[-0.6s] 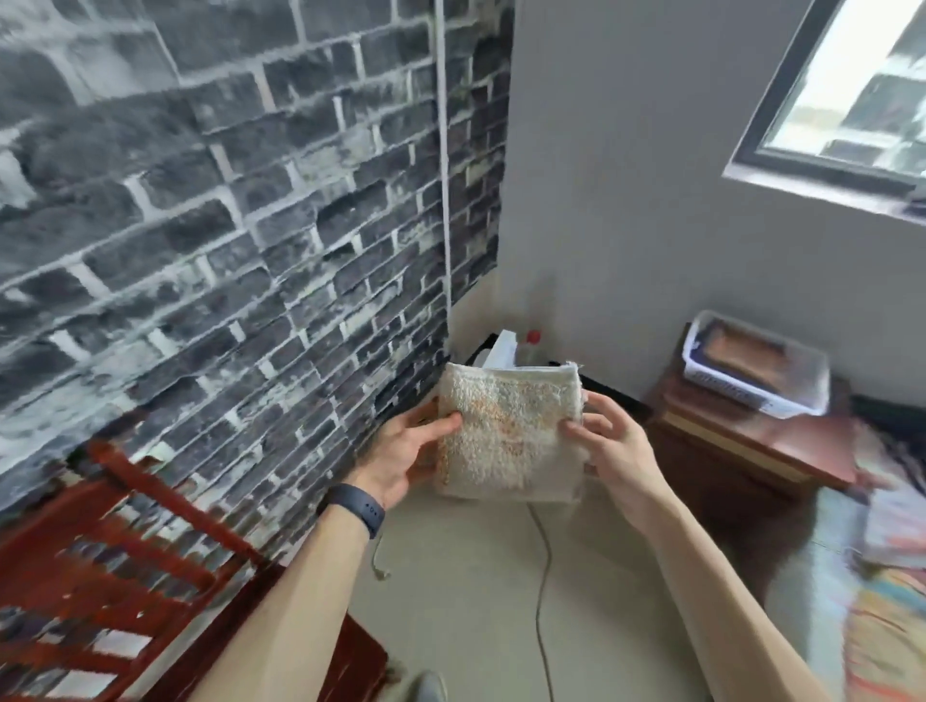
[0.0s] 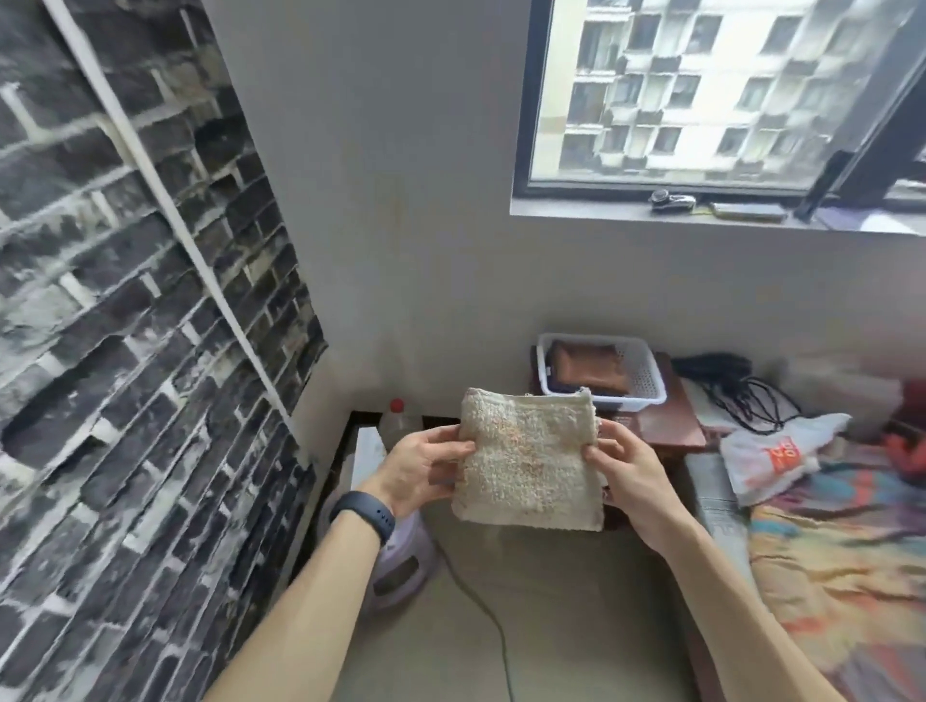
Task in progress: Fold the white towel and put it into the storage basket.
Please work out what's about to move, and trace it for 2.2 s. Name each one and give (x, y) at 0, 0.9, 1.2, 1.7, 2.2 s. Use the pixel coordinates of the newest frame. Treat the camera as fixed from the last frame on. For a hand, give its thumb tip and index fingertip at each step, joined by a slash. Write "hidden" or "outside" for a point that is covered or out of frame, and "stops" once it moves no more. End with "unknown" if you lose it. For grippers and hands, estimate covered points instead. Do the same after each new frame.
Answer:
folded white towel: (528, 459) (615, 375) (604, 357) (594, 354) (584, 356)
left hand: (476, 450)/(482, 436) (586, 360)/(589, 356) (576, 348)/(573, 347) (569, 341)/(555, 338) (578, 359)/(564, 342)
right hand: (584, 447)/(576, 426) (646, 372)/(644, 368) (632, 350)/(629, 345) (621, 351)/(624, 348) (598, 358)/(599, 346)

